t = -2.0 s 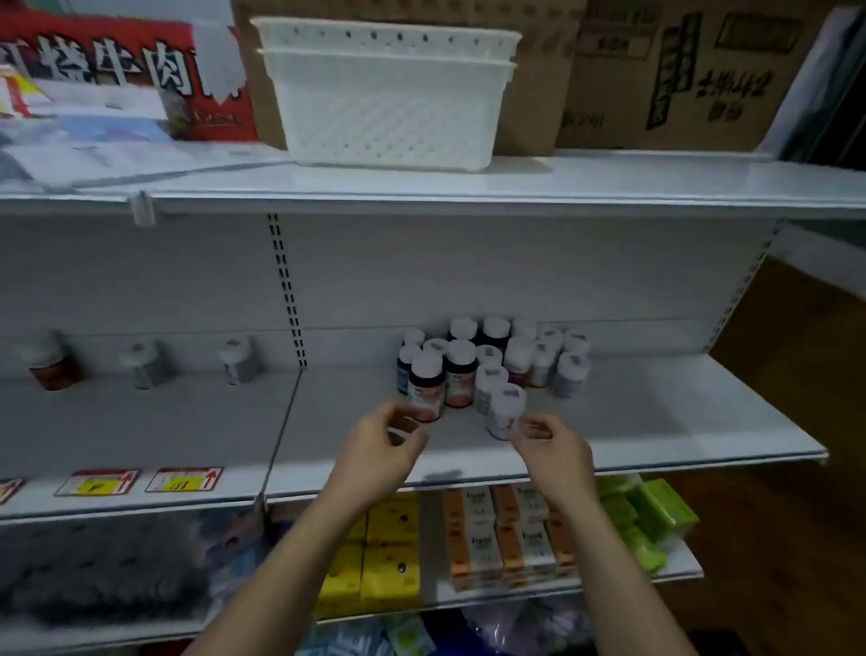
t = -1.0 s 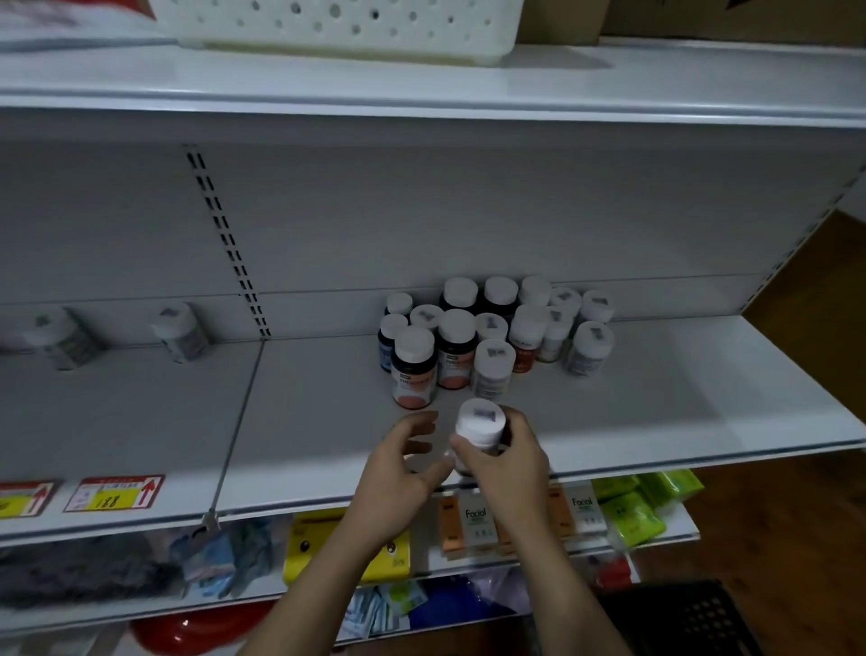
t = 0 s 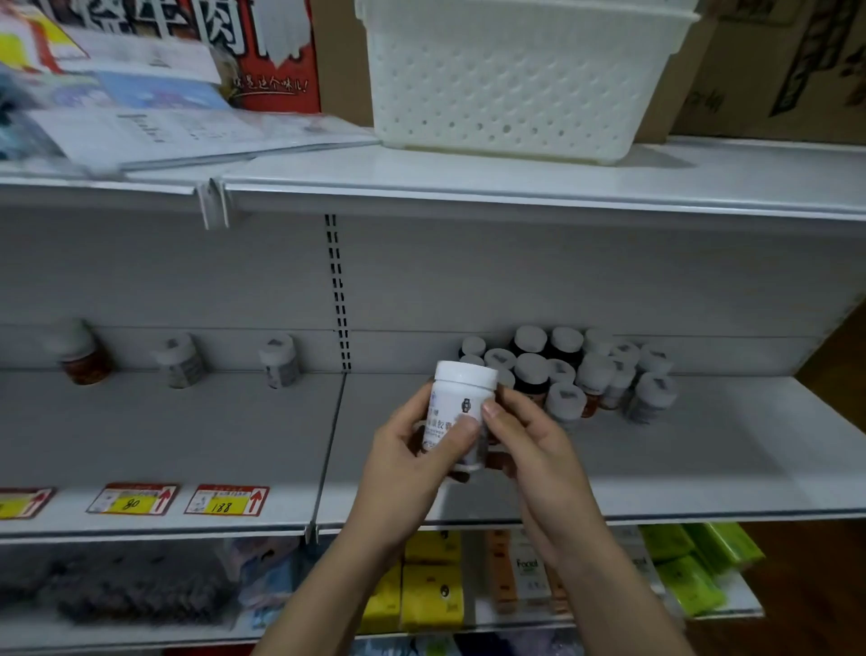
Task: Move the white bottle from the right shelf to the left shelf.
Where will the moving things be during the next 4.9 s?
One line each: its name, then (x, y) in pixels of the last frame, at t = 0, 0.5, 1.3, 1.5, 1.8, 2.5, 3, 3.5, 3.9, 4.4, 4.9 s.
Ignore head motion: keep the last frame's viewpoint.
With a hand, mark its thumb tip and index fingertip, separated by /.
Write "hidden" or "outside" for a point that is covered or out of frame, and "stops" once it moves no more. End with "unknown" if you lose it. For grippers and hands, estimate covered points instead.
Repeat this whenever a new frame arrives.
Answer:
white bottle with blue logo: (459, 414) (526, 422) (515, 458) (517, 467) (514, 478) (325, 501) (50, 565) (72, 472) (97, 422) (94, 396) (75, 394)
left hand: (487, 424)/(476, 386) (576, 491)/(512, 381) (552, 505)/(506, 417) (536, 514)/(501, 432) (529, 519)/(496, 447) (353, 559)/(302, 477) (65, 609)/(19, 541) (84, 504)/(55, 463) (107, 442)/(86, 411) (83, 432)/(75, 388) (53, 429)/(80, 393)
right hand: (481, 409)/(469, 388) (557, 412)/(515, 405) (541, 450)/(502, 430) (546, 467)/(511, 436) (540, 486)/(509, 451) (353, 496)/(319, 477) (79, 557)/(63, 541) (96, 463)/(81, 461) (112, 421)/(107, 420) (114, 396)/(116, 396) (78, 415)/(93, 383)

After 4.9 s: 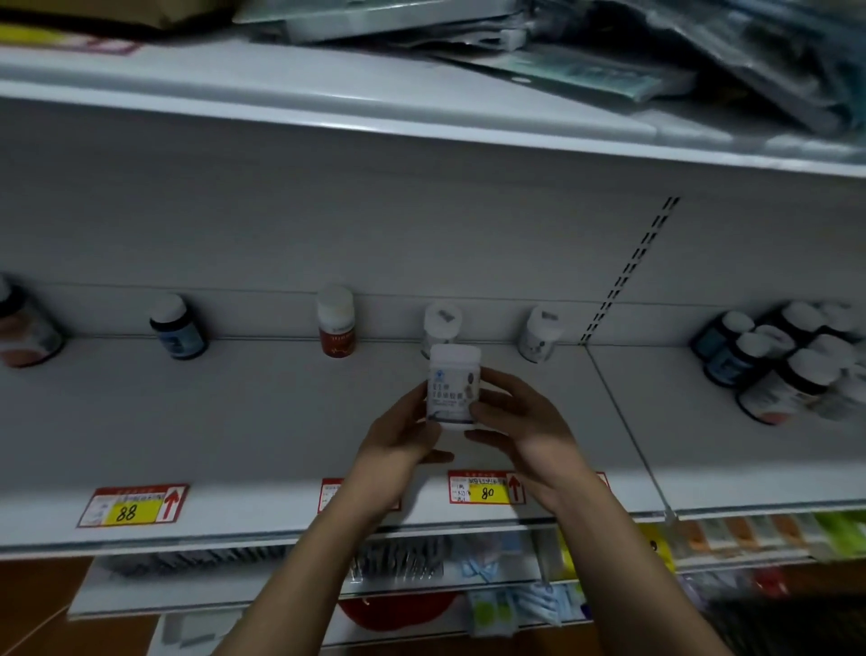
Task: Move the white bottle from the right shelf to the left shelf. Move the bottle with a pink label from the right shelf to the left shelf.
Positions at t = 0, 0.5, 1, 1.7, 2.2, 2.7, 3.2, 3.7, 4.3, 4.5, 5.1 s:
white bottle with blue logo: (453, 385) (455, 395) (496, 401) (578, 386) (579, 359) (579, 338) stops
left hand: (435, 423)/(441, 382) (450, 421)/(451, 396) (492, 426)/(487, 405) (575, 417)/(562, 389) (563, 400)/(542, 371) (560, 392)/(539, 365) (547, 401)/(526, 372) (640, 481)/(625, 430) (824, 564)/(815, 521) outside (835, 427)/(796, 395)
right hand: (471, 410)/(469, 373) (470, 423)/(469, 386) (513, 430)/(511, 398) (569, 403)/(580, 374) (569, 376)/(588, 356) (570, 357)/(586, 338) (582, 355)/(603, 337) (666, 475)/(692, 441) (862, 569)/outside outside (835, 418)/(830, 411)

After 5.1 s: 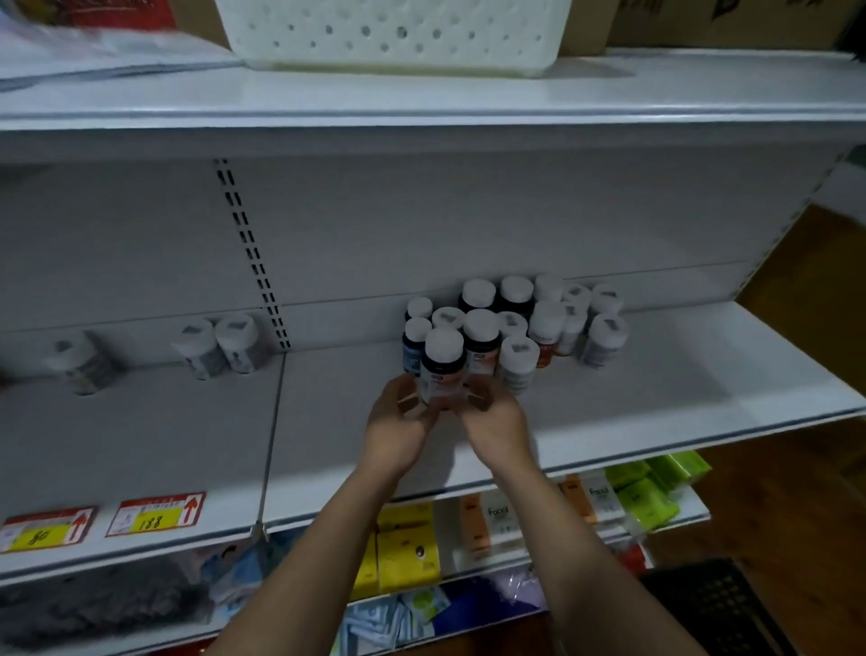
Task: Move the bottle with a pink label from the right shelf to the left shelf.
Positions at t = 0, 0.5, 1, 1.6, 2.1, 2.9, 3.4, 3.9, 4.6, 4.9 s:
dark bottle with pink label: (441, 368) (433, 374) (475, 443) outside hidden hidden outside outside outside outside
left hand: (439, 405)/(418, 376) (424, 379)/(416, 369) (481, 464)/(461, 442) unknown
right hand: (445, 395)/(456, 388) (444, 372)/(438, 384) (506, 479)/(488, 436) unknown

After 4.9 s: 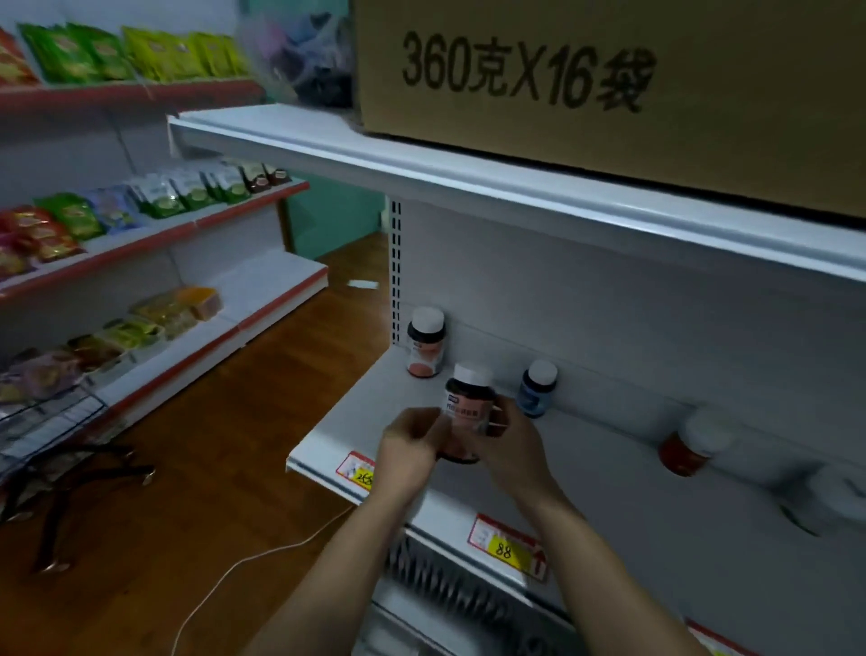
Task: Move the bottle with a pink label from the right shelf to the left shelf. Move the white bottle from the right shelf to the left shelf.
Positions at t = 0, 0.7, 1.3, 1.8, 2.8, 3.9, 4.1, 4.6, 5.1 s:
dark bottle with pink label: (465, 411) (461, 358) stops
left hand: (445, 417)/(444, 416) (416, 396)/(436, 378) (438, 420)/(453, 393) outside outside unknown
right hand: (453, 425)/(476, 397) (433, 369)/(467, 362) (461, 410)/(501, 393) outside unknown

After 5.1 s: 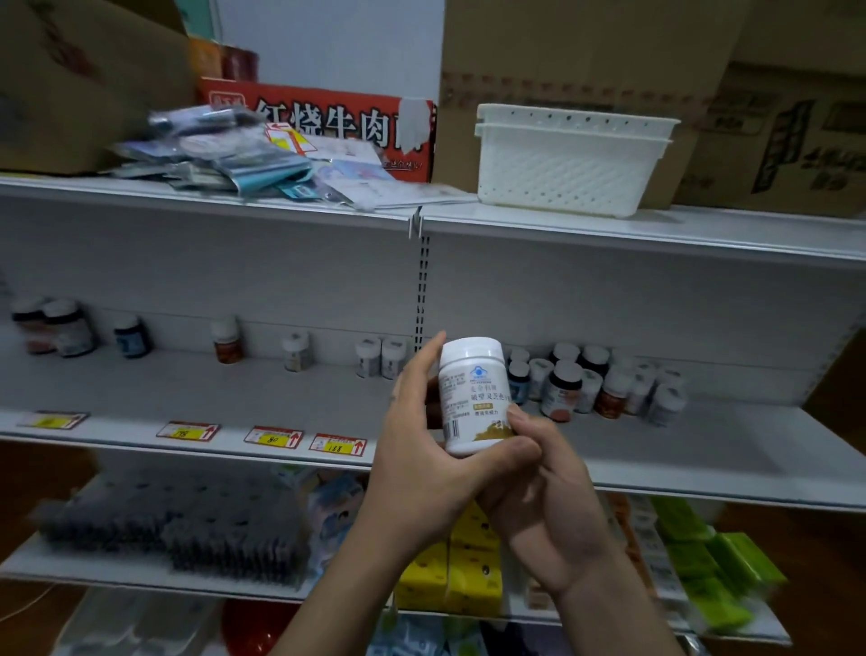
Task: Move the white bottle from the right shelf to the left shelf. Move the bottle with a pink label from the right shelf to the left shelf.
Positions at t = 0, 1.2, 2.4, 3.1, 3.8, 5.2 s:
white bottle with gold-trimmed label: (475, 395) (622, 390) (388, 391) (299, 368) (321, 350) (321, 352)
left hand: (538, 460)/(458, 333) (682, 427)/(589, 329) (398, 397)/(368, 360) (285, 381)/(284, 374) (294, 369)/(298, 362) (532, 396)/(532, 384)
right hand: (497, 413)/(445, 390) (656, 410)/(615, 367) (393, 393)/(379, 383) (279, 375)/(298, 376) (306, 358)/(325, 351) (543, 392)/(556, 399)

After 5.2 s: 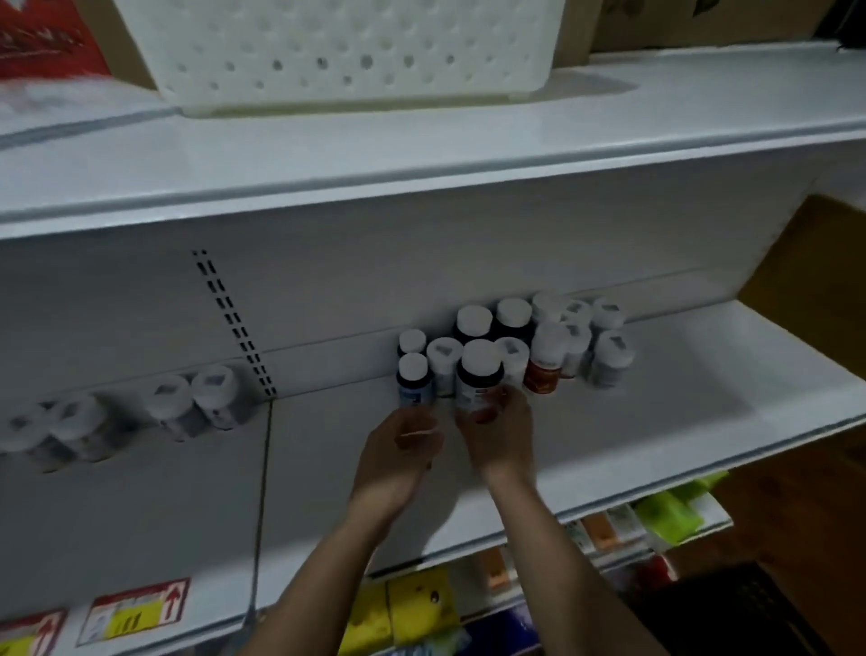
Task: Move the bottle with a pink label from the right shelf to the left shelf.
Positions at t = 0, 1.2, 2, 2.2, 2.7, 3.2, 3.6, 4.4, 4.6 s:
dark bottle with pink label: (478, 377) outside hidden outside outside outside outside outside outside
left hand: (436, 431)/(432, 408) outside unknown
right hand: (452, 404)/(473, 399) outside unknown

